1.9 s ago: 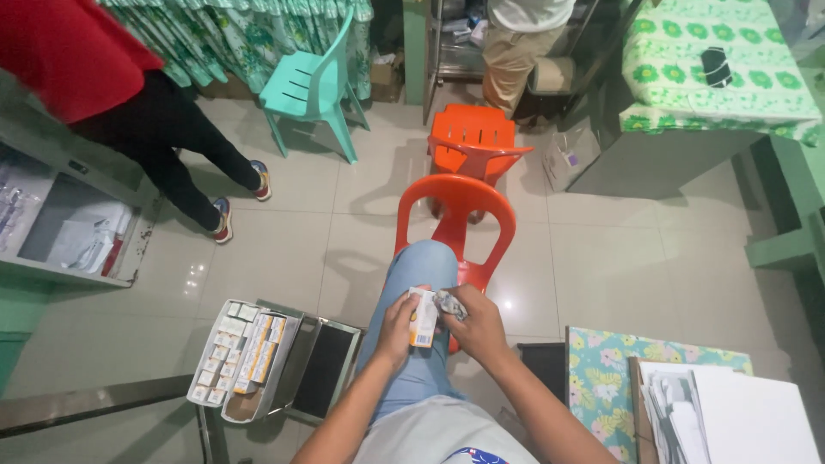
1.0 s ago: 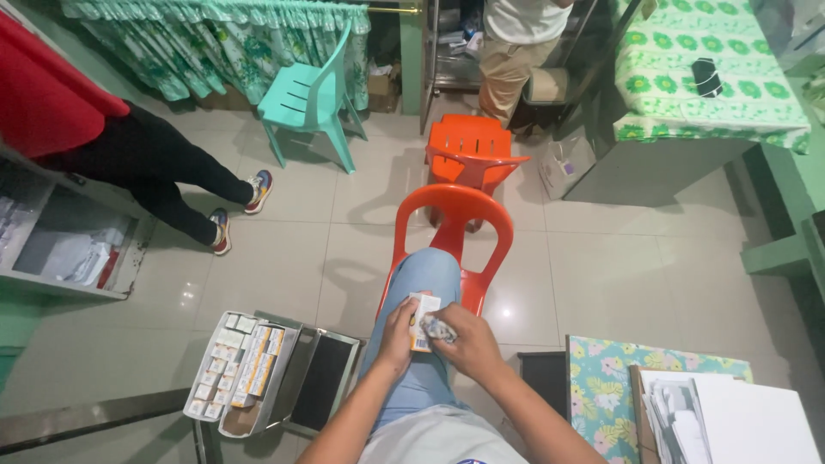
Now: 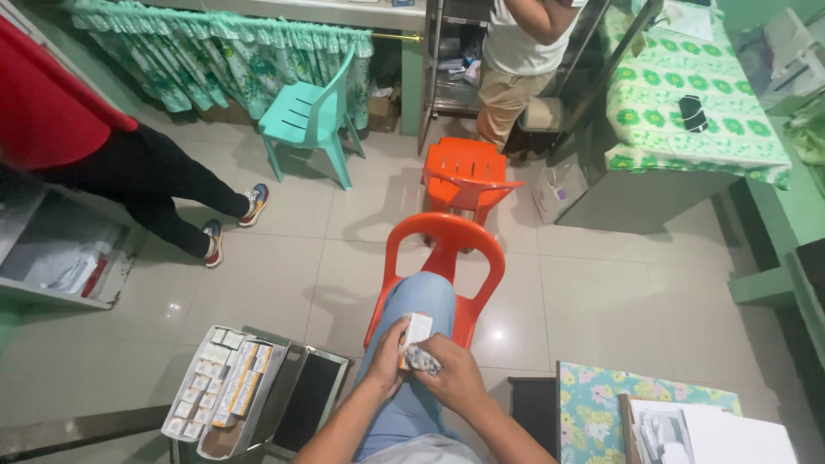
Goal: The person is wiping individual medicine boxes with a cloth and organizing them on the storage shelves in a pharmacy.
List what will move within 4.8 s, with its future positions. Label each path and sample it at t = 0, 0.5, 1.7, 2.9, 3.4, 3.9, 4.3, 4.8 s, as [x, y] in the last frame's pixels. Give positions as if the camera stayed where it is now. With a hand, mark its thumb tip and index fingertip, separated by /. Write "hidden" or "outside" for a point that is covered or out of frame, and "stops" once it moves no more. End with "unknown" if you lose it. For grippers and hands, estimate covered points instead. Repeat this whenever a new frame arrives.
white and orange medicine box: [415, 338] [412, 337] [408, 340] [413, 346] [412, 349] [413, 357] stops
crumpled patterned wiping cloth: [423, 360] [412, 361] [410, 373] [431, 353] [413, 383] [431, 358] [414, 384] [433, 353]
right hand: [416, 365]/[413, 351] [405, 370]/[405, 348] [399, 379]/[400, 356] [428, 365]/[425, 346] [409, 389]/[405, 375] [423, 366]/[426, 351] [409, 387]/[408, 375] [429, 360]/[428, 346]

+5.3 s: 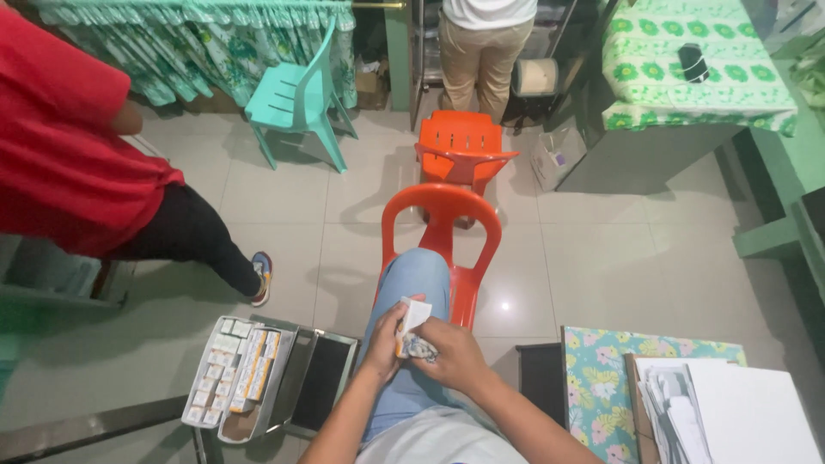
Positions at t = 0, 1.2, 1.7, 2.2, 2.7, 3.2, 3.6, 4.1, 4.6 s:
crumpled patterned wiping cloth: [419, 347] [424, 331] [417, 339] [425, 328] [439, 304] [431, 317] [425, 322] [408, 352] [412, 342]
right hand: [416, 353]/[416, 339] [420, 340]/[428, 332] [413, 346]/[417, 338] [418, 337]/[422, 320] [432, 316]/[441, 314] [426, 327]/[429, 319] [422, 330]/[426, 321] [396, 362]/[406, 346] [400, 353]/[407, 335]

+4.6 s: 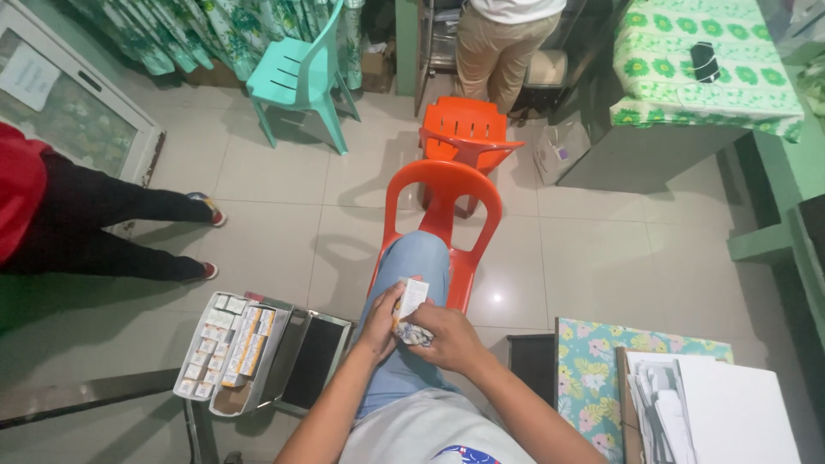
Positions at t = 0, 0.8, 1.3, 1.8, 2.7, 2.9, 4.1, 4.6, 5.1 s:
white and orange medicine box: [410, 304] [416, 308] [418, 312] [421, 310] [419, 307] [420, 303] [411, 320] [405, 321] [395, 313]
crumpled patterned wiping cloth: [414, 334] [424, 316] [434, 304] [444, 292] [442, 296] [443, 292] [435, 307] [427, 308] [513, 321]
left hand: [411, 283]/[420, 283] [414, 284]/[426, 286] [417, 286]/[427, 288] [417, 287]/[428, 288] [418, 284]/[429, 287] [419, 283]/[429, 283] [411, 298]/[422, 300] [403, 300]/[414, 298] [387, 291]/[402, 291]
right hand: [402, 344]/[409, 327] [413, 325]/[417, 306] [423, 310]/[426, 294] [430, 298]/[436, 288] [426, 300]/[428, 278] [427, 299]/[431, 277] [419, 314]/[420, 294] [415, 319]/[412, 294] [468, 324]/[469, 287]

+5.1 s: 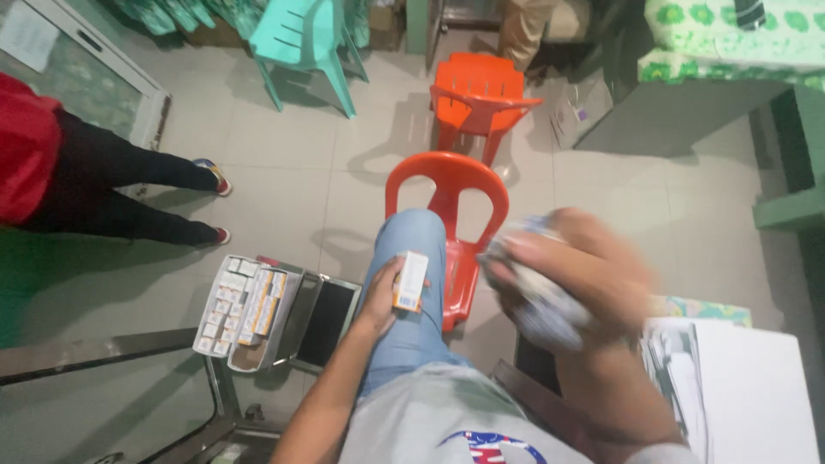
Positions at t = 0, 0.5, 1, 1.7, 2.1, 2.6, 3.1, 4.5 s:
white and orange medicine box: [410, 281] [415, 282] [423, 270] [427, 267] [428, 272] [430, 265] [432, 264] [435, 272]
crumpled patterned wiping cloth: [539, 284] [441, 281] [423, 291] [418, 291] [434, 278] [424, 281] [432, 281] [440, 293]
left hand: [401, 258]/[417, 259] [412, 261]/[425, 259] [418, 256]/[427, 257] [420, 251]/[428, 253] [425, 255]/[433, 255] stops
right hand: [490, 286]/[493, 247] [427, 289]/[426, 258] [420, 304]/[421, 278] [428, 302]/[416, 278] [438, 290]/[429, 264] [430, 292]/[422, 267] [430, 290]/[425, 270] [436, 300]/[435, 280]

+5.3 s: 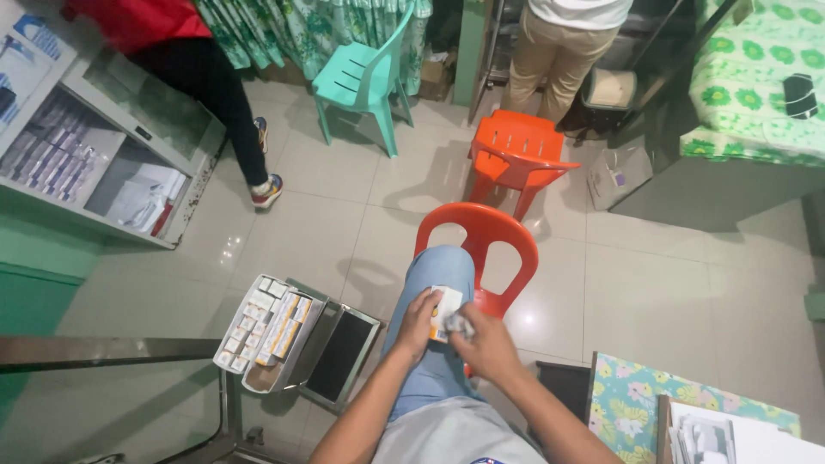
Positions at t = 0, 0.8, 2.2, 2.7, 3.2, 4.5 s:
white and orange medicine box: [443, 312] [412, 338] outside outside outside hidden
crumpled patterned wiping cloth: [459, 325] [430, 368] outside outside outside hidden
left hand: [440, 290]/[446, 290] [407, 328]/[409, 313] outside/[64, 460] outside outside unknown
right hand: [454, 331]/[455, 312] [425, 383]/[419, 365] outside outside outside unknown

